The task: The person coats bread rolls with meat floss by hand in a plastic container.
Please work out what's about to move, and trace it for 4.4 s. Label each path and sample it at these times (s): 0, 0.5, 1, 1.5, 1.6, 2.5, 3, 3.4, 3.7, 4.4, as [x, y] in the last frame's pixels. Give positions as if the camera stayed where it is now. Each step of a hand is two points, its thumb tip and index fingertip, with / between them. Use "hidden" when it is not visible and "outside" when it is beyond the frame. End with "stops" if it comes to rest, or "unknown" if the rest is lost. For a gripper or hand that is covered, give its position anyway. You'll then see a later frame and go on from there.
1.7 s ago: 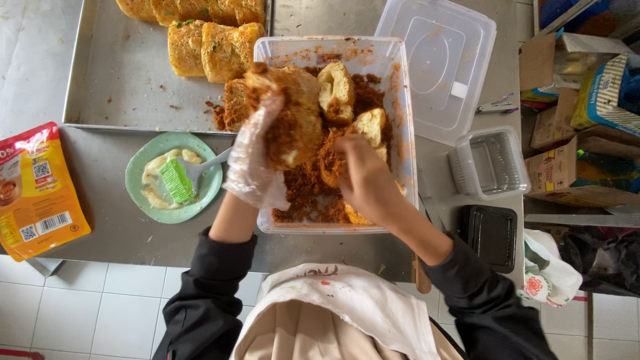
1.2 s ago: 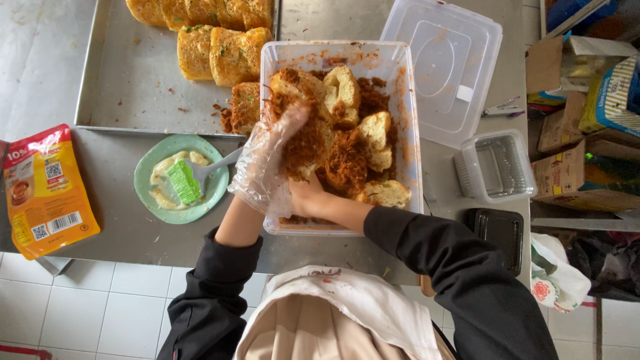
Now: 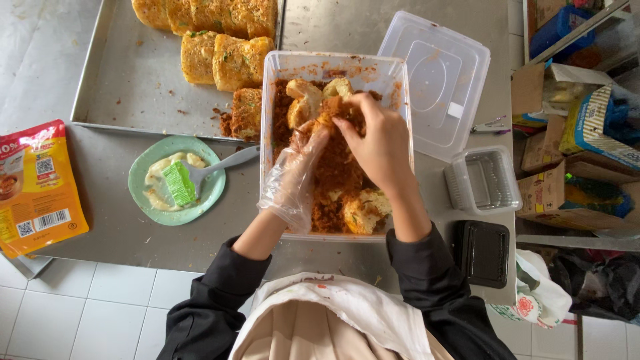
floss-coated bread roll: [330, 135] [334, 141] [324, 143] [329, 145] [325, 143] [317, 145] [318, 155] [290, 151] [300, 151] [332, 157]
left hand: [290, 136]/[317, 130] [282, 154]/[319, 138] [305, 139]/[313, 130] [314, 139]/[324, 132] [316, 141]/[324, 131] [308, 142]/[316, 131] [300, 140]/[313, 131] [273, 133]/[281, 124] [269, 126]/[293, 123] [314, 150]/[311, 125]
right hand: [333, 123]/[345, 104] [341, 128]/[344, 107] [329, 157]/[335, 142] [331, 144]/[341, 134] [332, 164]/[336, 154] [324, 181]/[327, 159] [324, 139]/[319, 127] [313, 217]/[299, 203] [293, 223]/[273, 198] [326, 138]/[351, 115]

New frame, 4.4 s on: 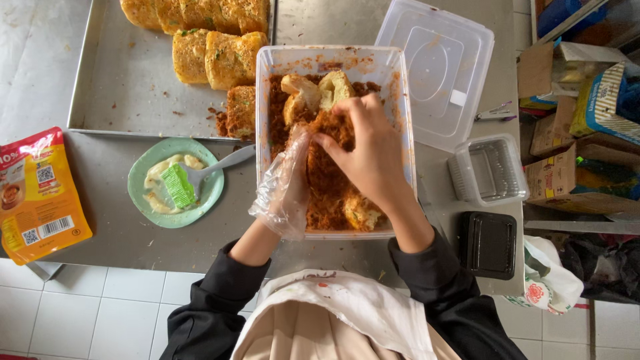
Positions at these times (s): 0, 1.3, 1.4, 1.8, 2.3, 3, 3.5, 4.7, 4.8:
floss-coated bread roll: [325, 155] [309, 145] [312, 144] [312, 144] [314, 149] [316, 145] [377, 132] [319, 140] [284, 123]
left hand: [306, 149]/[302, 123] [281, 140]/[282, 121] [285, 143]/[285, 120] [286, 133]/[288, 120] [288, 140]/[285, 118] [297, 131]/[306, 120] [319, 158]/[318, 131] [311, 158]/[303, 101] [271, 142]/[265, 91]
right hand: [316, 137]/[340, 112] [318, 183]/[321, 157] [317, 177]/[320, 151] [311, 152]/[306, 122] [307, 215]/[315, 140] [333, 213]/[367, 114] [362, 171]/[437, 95] [319, 192]/[368, 114] [345, 194]/[414, 111]

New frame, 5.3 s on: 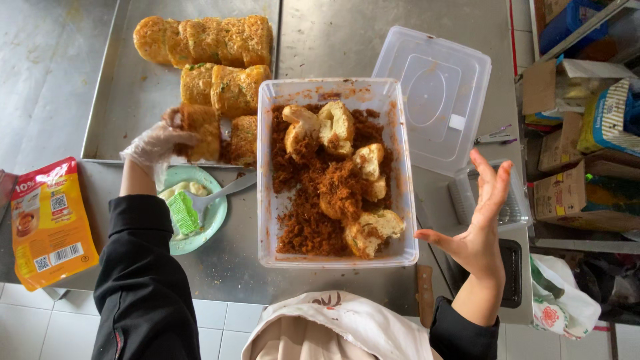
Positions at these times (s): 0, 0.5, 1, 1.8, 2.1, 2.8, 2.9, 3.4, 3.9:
left hand: [196, 136]/[192, 105] [235, 128]/[208, 89] [306, 151]/[295, 116] [333, 188]/[328, 153] [343, 190]/[359, 171] [347, 189]/[358, 178] [348, 175]/[358, 166] [342, 181]/[342, 169] [331, 182]/[349, 144]
right hand: [416, 240]/[510, 165] [328, 240]/[298, 216] [304, 236]/[298, 235] [372, 230]/[381, 214] [378, 213]/[392, 198] [384, 216]/[394, 200] [385, 216]/[394, 199] [394, 215]/[401, 199] [397, 216]/[402, 199]

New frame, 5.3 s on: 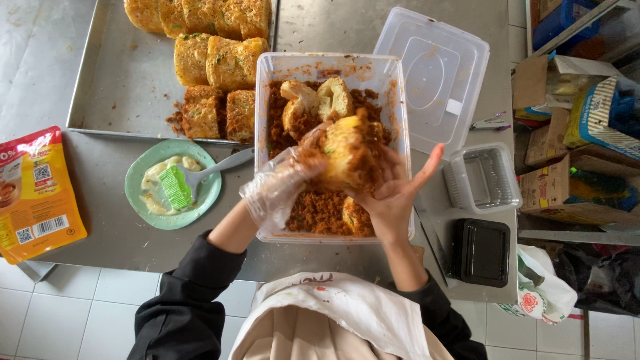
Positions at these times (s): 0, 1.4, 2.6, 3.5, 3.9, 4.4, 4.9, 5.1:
floss-coated bread roll: [345, 153] [331, 142] [326, 148] stops
left hand: [323, 162]/[325, 117] [332, 153]/[317, 114] [307, 140]/[317, 128] [309, 139]/[315, 129] [322, 170]/[313, 131] [312, 152]/[303, 125] [311, 149]/[319, 144] [304, 147]/[315, 142]
right hand: [349, 189]/[440, 148] [340, 145]/[352, 124] [339, 179]/[330, 165] [329, 172]/[327, 158] [333, 183]/[334, 177] [340, 158]/[349, 156] [337, 164]/[334, 154] [334, 181]/[326, 168]

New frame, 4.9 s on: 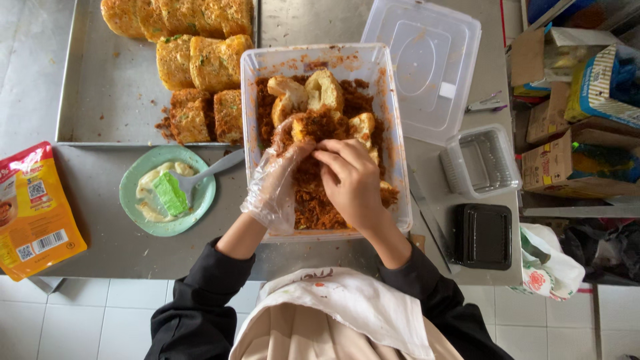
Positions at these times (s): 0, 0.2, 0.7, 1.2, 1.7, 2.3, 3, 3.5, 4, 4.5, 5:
floss-coated bread roll: [317, 142] [314, 143] [318, 154] [329, 153] [311, 147] [129, 100] [157, 107] stops
bread roll with pale cut end: [286, 98] [286, 98] [286, 98] [286, 98] [286, 98] [286, 98] [286, 98] [286, 96] [316, 176] [306, 172] [308, 174]
left hand: [298, 146]/[307, 141] [291, 145]/[303, 140] [288, 138]/[306, 129] [331, 177]/[320, 117] [326, 171]/[309, 106] [114, 85]/[120, 81] [271, 86]/[241, 37] [302, 130]/[301, 66] [311, 204]/[328, 142] [290, 197]/[302, 157] [312, 178]/[312, 157]
right hand: [323, 160]/[318, 151] [321, 177]/[312, 164] [311, 204]/[366, 118] [315, 193]/[387, 108] [307, 190]/[348, 116] [393, 202]/[467, 126] [320, 204]/[299, 159] [312, 209]/[290, 196] [349, 172]/[344, 151] [316, 190]/[314, 162] [325, 185]/[321, 164]

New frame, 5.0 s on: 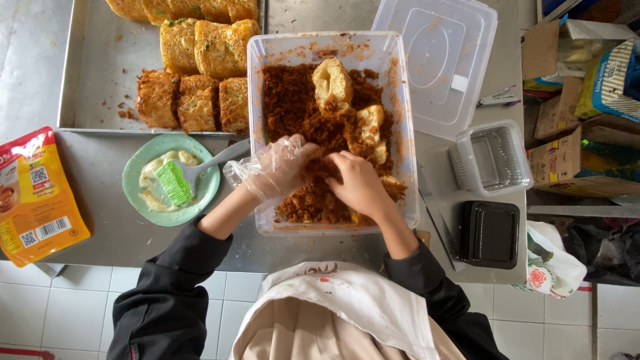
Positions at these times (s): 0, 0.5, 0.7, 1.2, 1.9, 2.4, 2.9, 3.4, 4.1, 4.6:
bread roll with pale cut end: [313, 170] [313, 175] [312, 170] [310, 172] [313, 172] [308, 184] [292, 167] [299, 160] [305, 167] [308, 171]
left hand: [316, 174]/[316, 152] [306, 178]/[308, 164] [300, 175]/[304, 147] [299, 179]/[301, 148] [312, 173]/[312, 150] [312, 199]/[310, 162] [296, 170]/[290, 143] [305, 161]/[296, 141] [306, 177]/[299, 166] [306, 184]/[311, 150]
right hand: [329, 181]/[326, 159] [326, 190]/[332, 179] [312, 207]/[320, 195] [319, 180]/[326, 165] [329, 185]/[327, 164] [303, 133]/[293, 128] [316, 135]/[302, 131] [308, 160]/[304, 145] [325, 172]/[323, 160] [352, 169]/[348, 152]

